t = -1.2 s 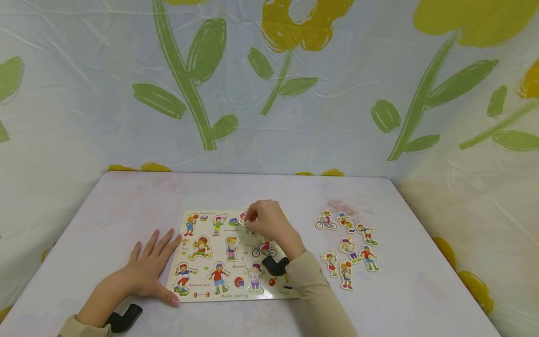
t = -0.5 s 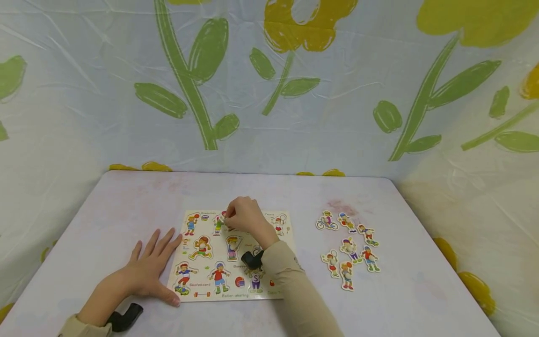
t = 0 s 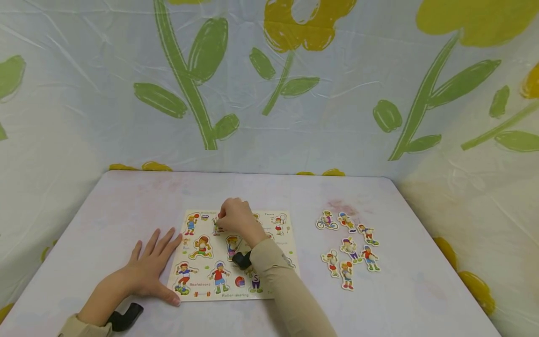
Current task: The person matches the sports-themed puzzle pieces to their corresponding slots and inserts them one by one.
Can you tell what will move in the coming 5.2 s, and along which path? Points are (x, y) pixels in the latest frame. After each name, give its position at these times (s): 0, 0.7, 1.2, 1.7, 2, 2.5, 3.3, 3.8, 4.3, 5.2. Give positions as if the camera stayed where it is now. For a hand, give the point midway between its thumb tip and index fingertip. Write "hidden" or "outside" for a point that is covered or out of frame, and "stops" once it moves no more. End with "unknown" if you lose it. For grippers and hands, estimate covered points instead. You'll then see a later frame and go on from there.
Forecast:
right hand: (229, 222) (226, 224) (226, 224) (227, 224) (227, 224) (236, 224) (272, 215) (297, 217) (328, 238) (343, 264)

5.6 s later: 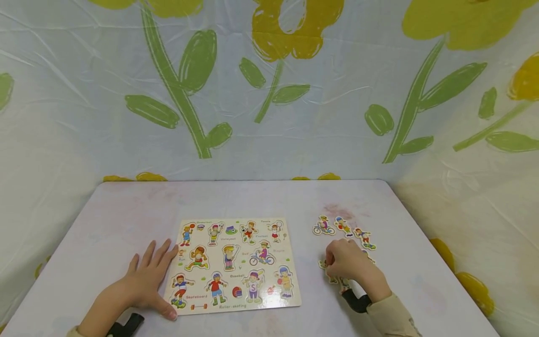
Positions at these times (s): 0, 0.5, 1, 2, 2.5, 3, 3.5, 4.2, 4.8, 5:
tennis player puzzle piece: (328, 269) (327, 266) (321, 257) (300, 234) (286, 228) (279, 228) (276, 231) stops
right hand: (340, 270) (339, 267) (332, 257) (308, 234) (296, 226) (289, 226) (285, 230) stops

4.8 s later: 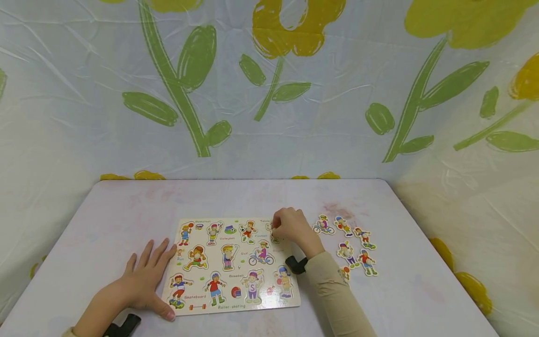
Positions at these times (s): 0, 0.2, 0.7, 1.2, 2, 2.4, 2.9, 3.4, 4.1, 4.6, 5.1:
basketball player puzzle piece: (345, 273) (345, 273) (345, 273) (345, 273) (345, 273) (345, 273) (345, 273) (345, 273) (347, 284) (347, 284) (344, 275)
right hand: (283, 231) (283, 231) (282, 230) (287, 226) (316, 230) (330, 238) (348, 252) (353, 276) (355, 284) (355, 283) (351, 276)

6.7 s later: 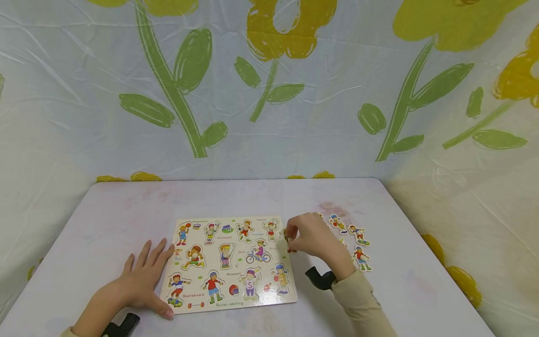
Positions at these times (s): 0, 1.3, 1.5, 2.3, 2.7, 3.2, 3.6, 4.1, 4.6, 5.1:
basketball player puzzle piece: (291, 240) (237, 221) (226, 218) (187, 222) (181, 231) stops
right hand: (297, 242) (244, 223) (234, 221) (196, 224) (189, 230) stops

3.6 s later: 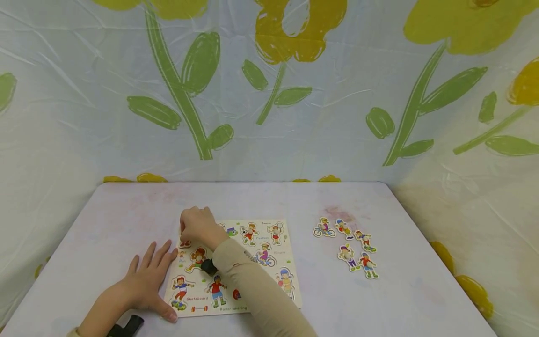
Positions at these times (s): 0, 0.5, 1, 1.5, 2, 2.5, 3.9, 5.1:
right hand: (193, 236) (195, 236) (194, 235) (195, 235) (197, 235) (217, 227) (300, 210) (331, 226)

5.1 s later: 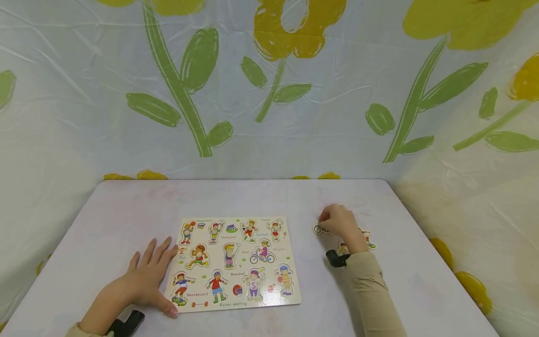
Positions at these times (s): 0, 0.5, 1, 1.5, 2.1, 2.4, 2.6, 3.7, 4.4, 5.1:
cyclist puzzle piece: (323, 226) (324, 225) (321, 223) (312, 221) (294, 224) (284, 227) (280, 231) (261, 254) stops
right hand: (331, 223) (331, 224) (330, 223) (320, 222) (303, 224) (293, 228) (289, 231) (271, 252) stops

